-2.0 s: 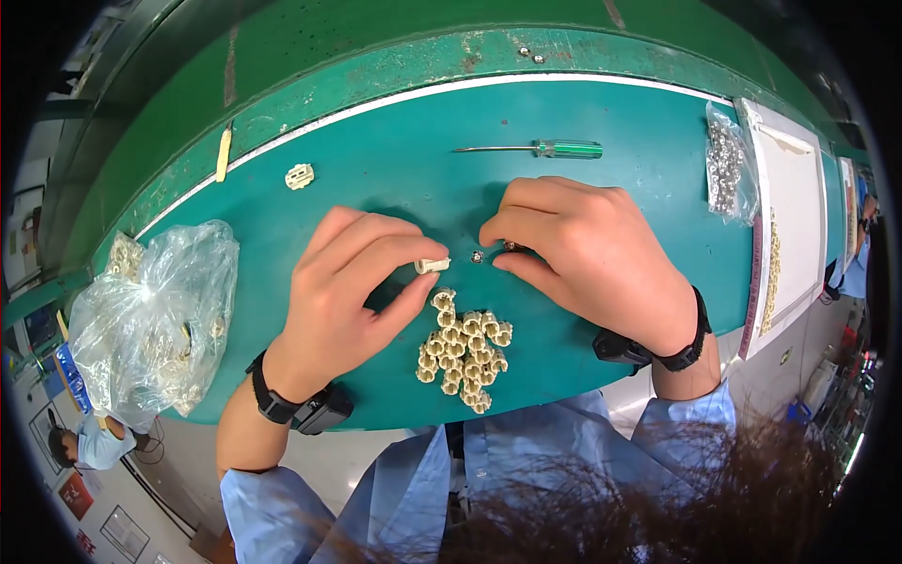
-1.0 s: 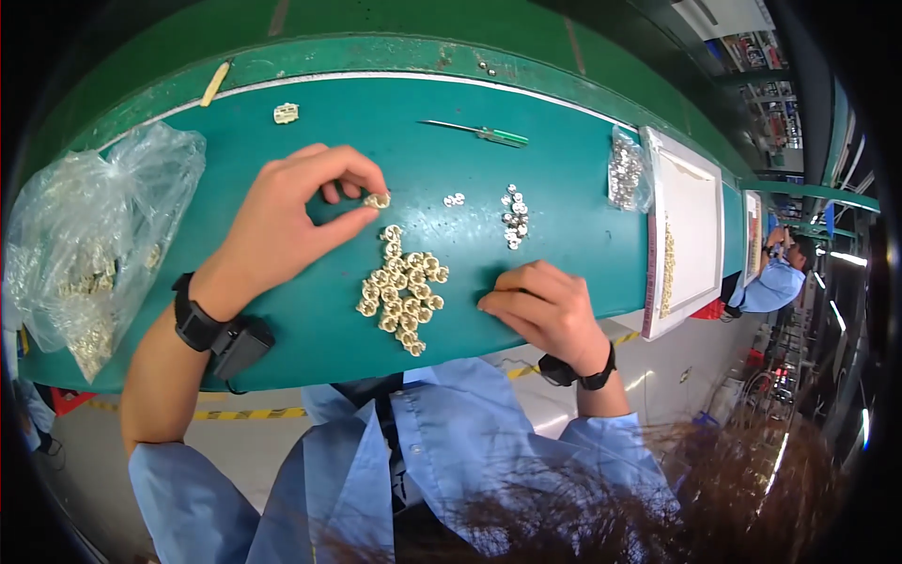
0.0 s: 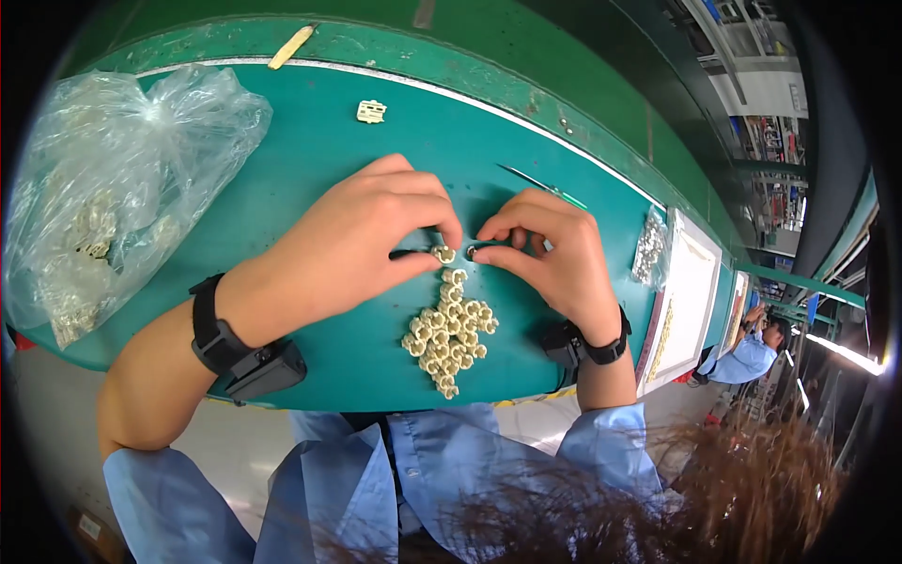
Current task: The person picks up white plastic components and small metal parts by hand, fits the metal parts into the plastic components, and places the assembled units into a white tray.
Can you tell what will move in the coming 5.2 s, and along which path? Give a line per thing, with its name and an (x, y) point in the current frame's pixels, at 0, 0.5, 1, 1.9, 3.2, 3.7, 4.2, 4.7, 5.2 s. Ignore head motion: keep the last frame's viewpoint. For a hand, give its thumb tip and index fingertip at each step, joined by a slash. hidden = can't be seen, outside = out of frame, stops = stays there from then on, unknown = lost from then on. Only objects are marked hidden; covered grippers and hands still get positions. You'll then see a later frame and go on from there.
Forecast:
white plastic socket component: (444, 254) (447, 253) (447, 254) hidden (443, 226) (449, 242) (442, 240) (444, 242) (449, 247)
small round metal part: (471, 252) (471, 255) (453, 263) hidden (492, 262) (454, 252) (442, 251) (443, 250) hidden
right hand: (481, 255)/(483, 239) (475, 268)/(475, 248) (466, 272)/(463, 252) unknown

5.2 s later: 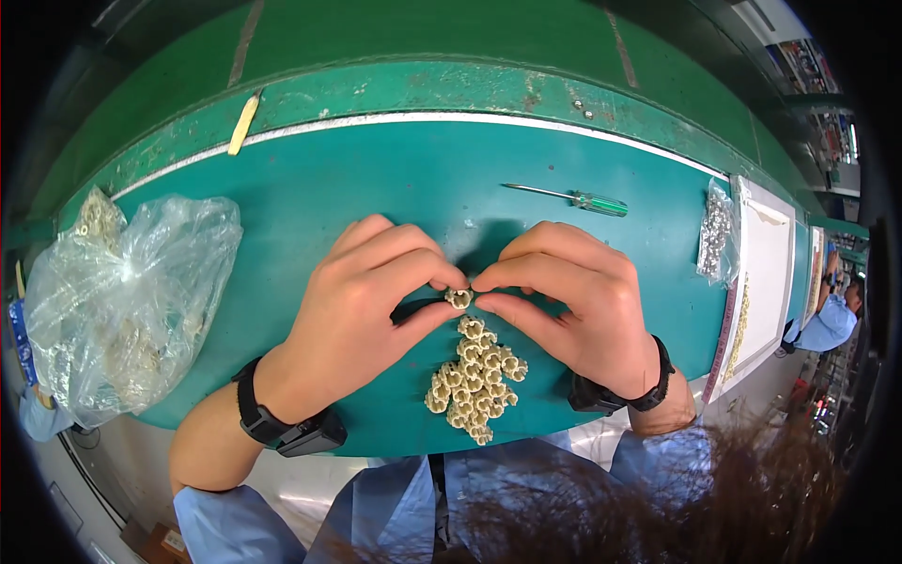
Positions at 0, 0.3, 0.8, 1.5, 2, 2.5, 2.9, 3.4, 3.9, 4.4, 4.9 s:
white plastic socket component: (459, 298) (467, 287) (474, 283) (463, 296) (464, 305) (465, 306) (466, 306) (471, 318) stops
white plastic socket component: (482, 436) (482, 436) (482, 436) (482, 436) (482, 436) (482, 436) (482, 436) (482, 436) (482, 436) (482, 436) (513, 402)
left hand: (445, 308)/(450, 285) (441, 304)/(469, 276) (430, 287)/(467, 271) (436, 304)/(457, 285) (444, 314)/(454, 286) unknown
right hand: (487, 302)/(485, 279) (508, 282)/(506, 262) (517, 280)/(515, 263) (514, 271)/(509, 258) (485, 310)/(476, 295) (484, 314)/(474, 298) (498, 299)/(493, 279) (475, 435)/(551, 314) (456, 382)/(505, 289) (497, 395)/(545, 343) (511, 389)/(525, 385)

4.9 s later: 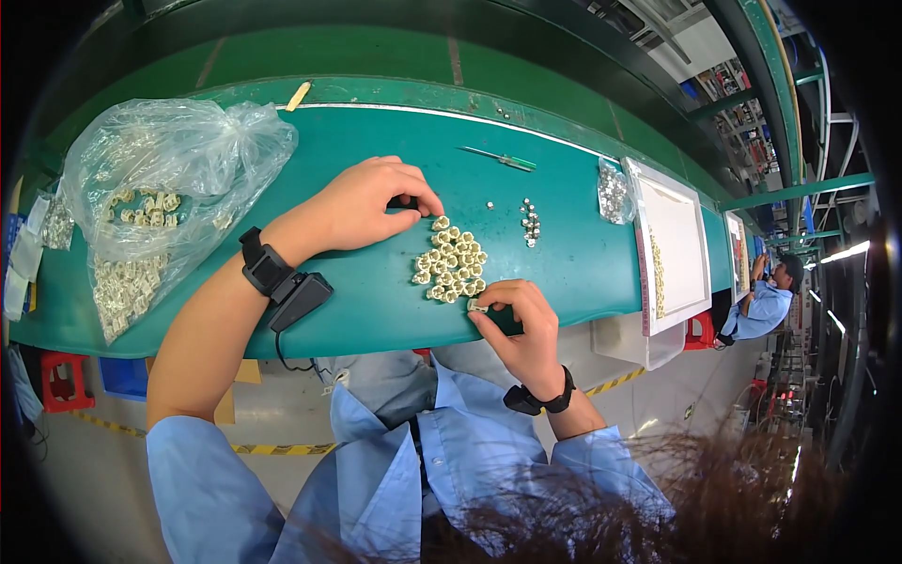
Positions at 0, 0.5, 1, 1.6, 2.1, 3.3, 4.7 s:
bunch of assembled plastic components: hidden hidden (468, 273) (483, 283) (491, 284) (512, 282) (641, 223)
white plastic socket component: (476, 305) (485, 286) hidden hidden hidden hidden hidden
left hand: (405, 219)/(430, 218) (407, 219)/(429, 218) (409, 220)/(429, 218) (406, 220)/(428, 218) (403, 219)/(426, 217) (390, 218)/(412, 214) (347, 193)/(356, 193)
right hand: (471, 316)/(483, 301) (476, 309)/(492, 258) (432, 308)/(456, 240) (461, 292)/(474, 260) (456, 307)/(486, 248) (495, 282)/(520, 268) (645, 204)/(635, 206)

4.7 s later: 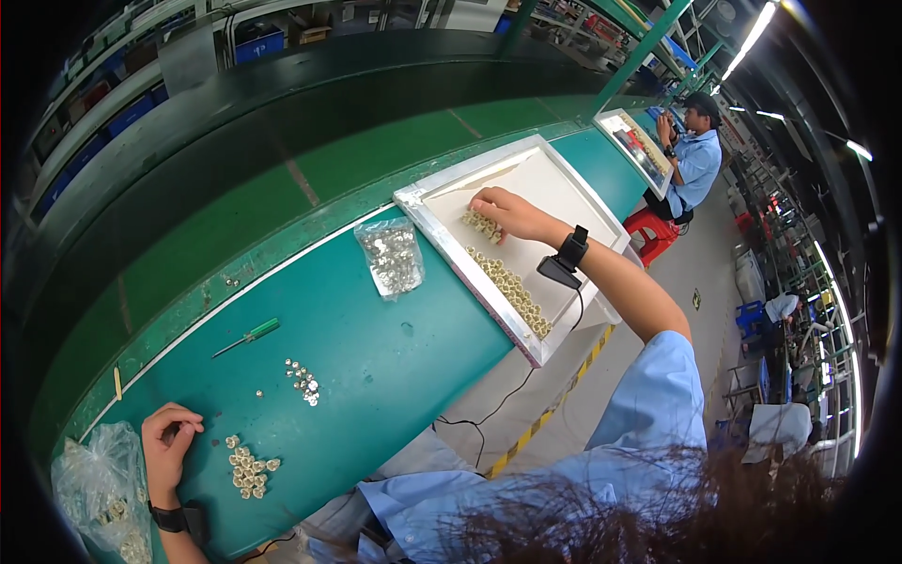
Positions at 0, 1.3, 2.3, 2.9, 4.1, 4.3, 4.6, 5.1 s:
bunch of assembled plastic components: (249, 470) (251, 467) (281, 448) (497, 224) (494, 217) stops
left hand: (190, 427)/(195, 422) (198, 398)/(210, 388) (203, 401)/(213, 391) (190, 412)/(195, 407) (160, 438)/(161, 437) stops
right hand: (471, 204)/(468, 208) (257, 487)/(233, 418) (283, 444)/(280, 430) (476, 228)/(487, 215) (492, 231)/(484, 218) (490, 230)/(482, 217) (491, 229)/(482, 216) (492, 231)/(488, 223)

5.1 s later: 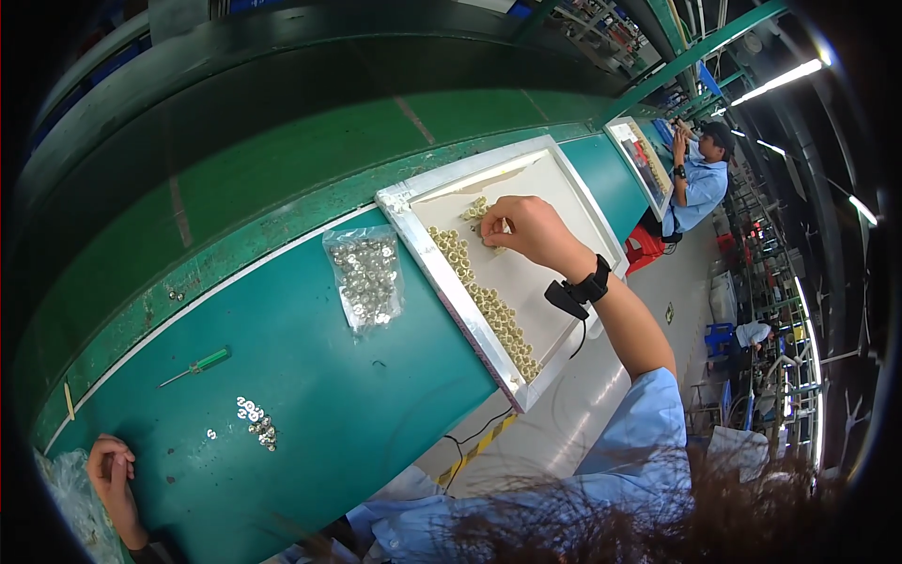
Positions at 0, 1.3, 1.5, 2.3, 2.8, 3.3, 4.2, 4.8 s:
white plastic socket component: hidden (397, 450) (396, 450) (397, 448) (396, 449) (401, 450) (402, 444) (340, 470)
bunch of assembled plastic components: (489, 226) (490, 221) (490, 221) (490, 221) (487, 223) (447, 219) (439, 221) (439, 221)
left hand: (117, 453)/(120, 452) (409, 459)/(412, 447) (409, 458)/(410, 446) (409, 457)/(407, 446) (409, 458)/(409, 447) (412, 460)/(412, 449) (417, 459)/(411, 443) (348, 481)/(337, 470)
right hand: (487, 243)/(484, 232) (482, 245)/(473, 233) (490, 237)/(489, 230) (467, 347)/(465, 329) (497, 249)/(480, 194) (467, 235)/(439, 187) (499, 264)/(486, 234) (425, 384)/(431, 365)

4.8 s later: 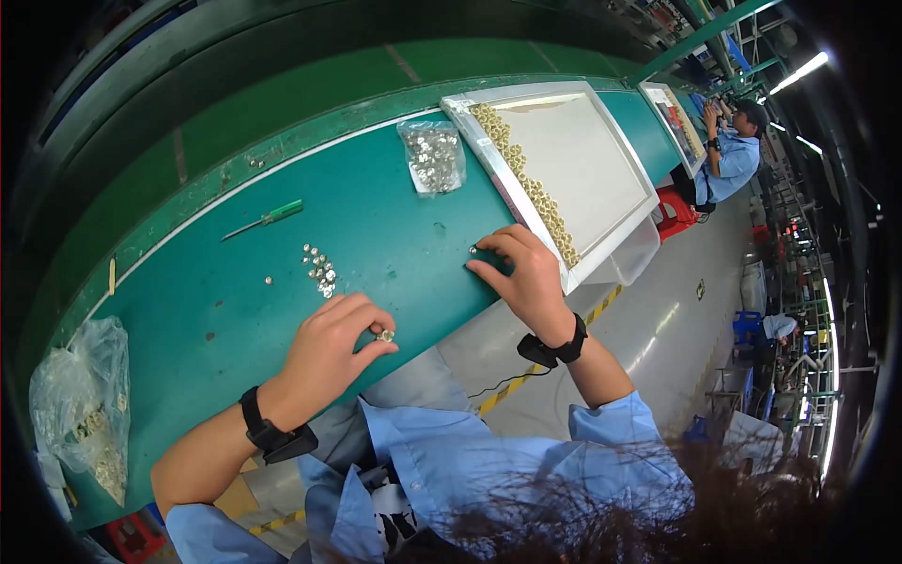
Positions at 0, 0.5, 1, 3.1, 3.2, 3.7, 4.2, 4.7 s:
white plastic socket component: (385, 336) (386, 337) (385, 345) hidden (387, 347) (378, 354) (374, 328) (381, 338)
small round metal part: (472, 250) (482, 245) (474, 260) (391, 348) (391, 347) (393, 337) (394, 327) (403, 328)
right hand: (473, 266)/(480, 249) (484, 255)/(489, 245) (478, 265)/(478, 255) (406, 357)/(393, 342) (405, 357)/(393, 341) (387, 363)/(379, 341) (418, 341)/(419, 323) (405, 340)/(403, 322)

